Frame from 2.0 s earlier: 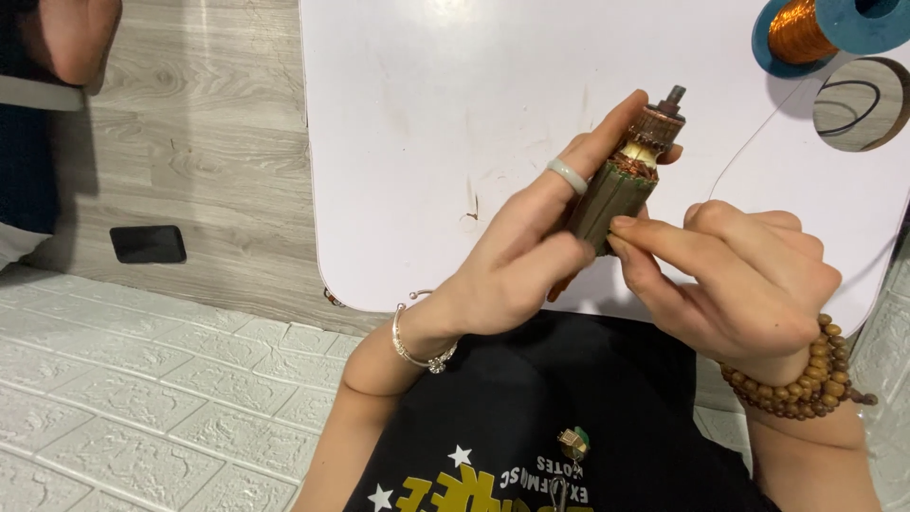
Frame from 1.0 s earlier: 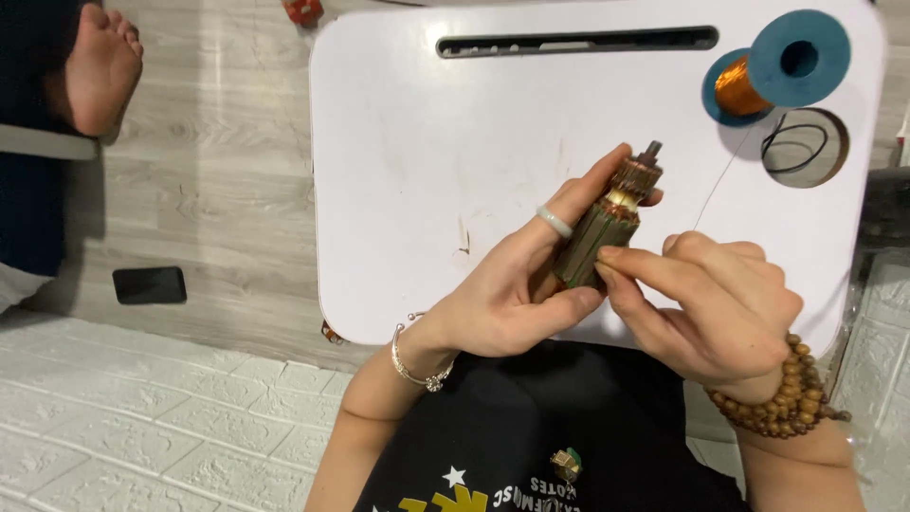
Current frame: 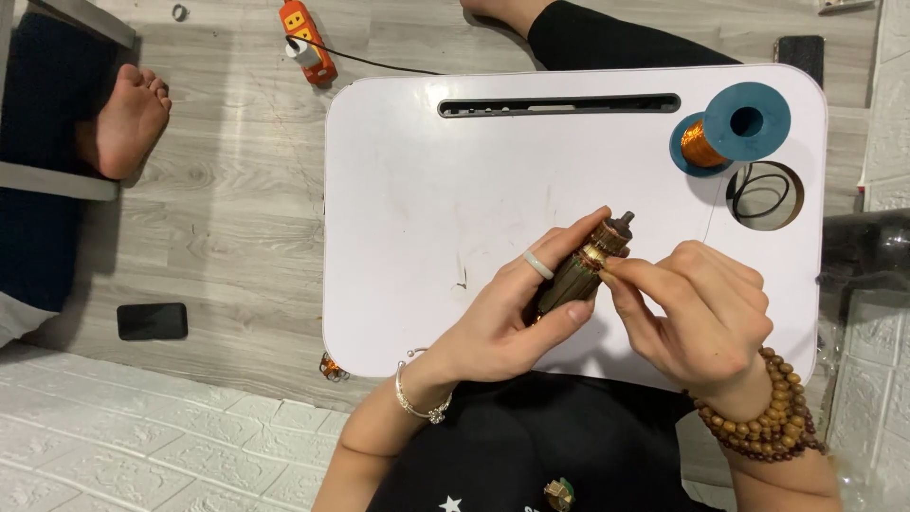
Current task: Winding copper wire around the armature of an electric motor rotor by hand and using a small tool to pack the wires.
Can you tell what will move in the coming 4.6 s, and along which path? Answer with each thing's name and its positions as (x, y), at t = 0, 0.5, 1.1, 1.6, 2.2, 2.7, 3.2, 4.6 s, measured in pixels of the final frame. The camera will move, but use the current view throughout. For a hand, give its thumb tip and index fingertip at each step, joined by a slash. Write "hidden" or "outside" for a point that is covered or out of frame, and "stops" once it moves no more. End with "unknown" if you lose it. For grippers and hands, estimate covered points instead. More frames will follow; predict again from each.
electric motor rotor: (579, 274) (580, 271) (581, 279) (581, 282) (585, 285) (585, 279) (584, 280) (565, 257)
thin copper wire strand: (711, 213) (710, 202) (715, 199) (720, 214) (712, 228) (707, 226) (710, 227) (674, 241)
left hand: (581, 317)/(604, 215) (588, 296)/(609, 227) (592, 301)/(615, 241) (604, 296)/(621, 265) (603, 295)/(612, 265) (593, 287)/(604, 257) (597, 287)/(609, 259) (568, 262)/(572, 238)
right hand: (614, 261)/(617, 262) (621, 255)/(637, 252) (629, 262)/(646, 255) (629, 280)/(644, 275) (631, 289)/(633, 293) (625, 283)/(621, 284) (621, 285)/(622, 286) (576, 294)/(578, 275)

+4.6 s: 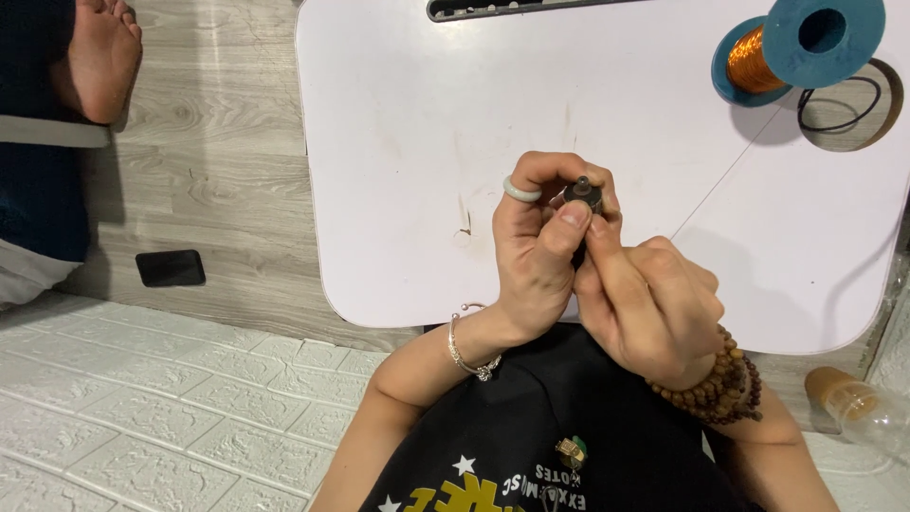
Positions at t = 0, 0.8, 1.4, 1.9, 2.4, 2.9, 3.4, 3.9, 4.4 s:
electric motor rotor: (580, 203) (587, 196) (586, 214) (591, 229) (607, 252) (612, 259) (626, 254) (590, 252) (560, 307)
thin copper wire strand: (722, 175) (718, 180) (715, 185) (717, 190) (735, 183) (757, 176) (776, 170) (724, 196) (720, 190)
left hand: (583, 209)/(589, 179) (592, 203)/(599, 171) (591, 231)/(617, 190) (596, 243)/(627, 208) (606, 265)/(647, 233) (623, 269)/(652, 252) (632, 273)/(633, 214) (591, 266)/(588, 252) (562, 310)/(555, 286)
right hand: (596, 243)/(597, 223) (598, 247)/(600, 227) (597, 262)/(595, 239) (598, 273)/(605, 261) (626, 283)/(630, 279) (654, 298)/(657, 282) (677, 297)/(678, 269) (626, 284)/(624, 255) (586, 308)/(579, 284)

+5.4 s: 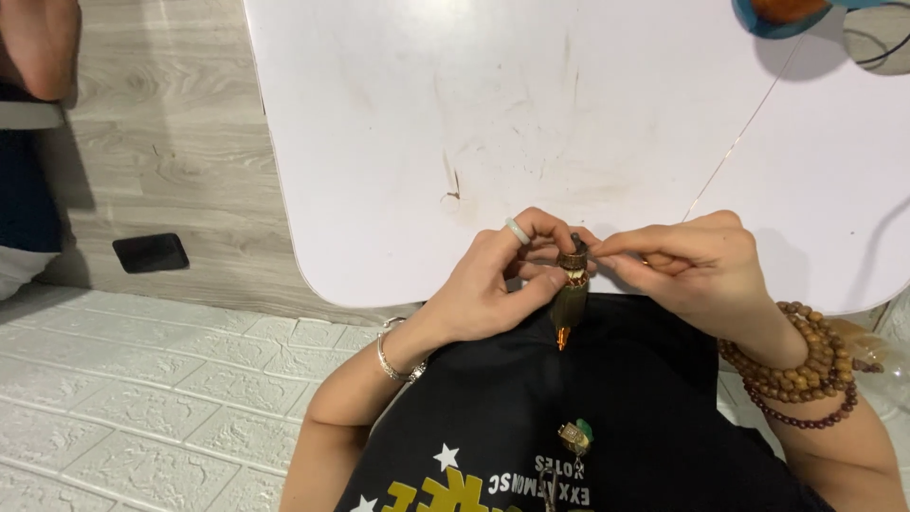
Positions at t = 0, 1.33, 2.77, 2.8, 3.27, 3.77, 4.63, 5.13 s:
electric motor rotor: (570, 292) (580, 289) (512, 160) (510, 163) (504, 158) (507, 163) (496, 183) (517, 206)
thin copper wire strand: (732, 148) (807, 129) hidden hidden hidden hidden hidden hidden
black charging cable: (882, 51) (882, 51) (882, 51) (882, 51) (882, 51) outside hidden hidden
left hand: (555, 277)/(568, 258) (589, 283)/(580, 249) (531, 107)/(552, 91) (530, 108)/(551, 93) (514, 119)/(530, 108) (524, 133)/(541, 114) (511, 145)/(528, 121) (528, 165)/(548, 149)
right hand: (607, 262)/(602, 251) (615, 251)/(617, 235) unknown

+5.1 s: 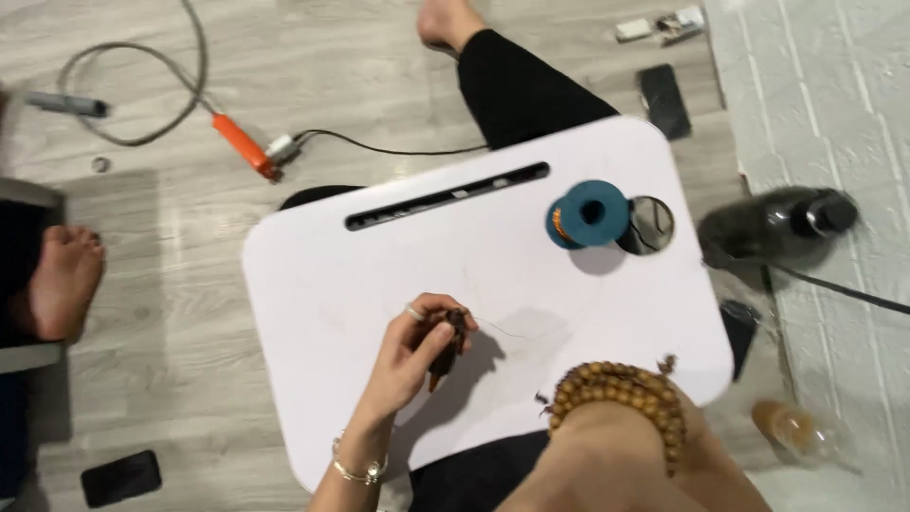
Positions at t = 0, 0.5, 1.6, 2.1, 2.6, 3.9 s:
electric motor rotor: (445, 348) (433, 347) (425, 350) (406, 337) (412, 325) (386, 325)
left hand: (447, 320)/(459, 307) (437, 323)/(451, 310) (422, 327)/(436, 316) (405, 313)/(419, 302) (418, 311)/(429, 291) (378, 297)/(385, 278)

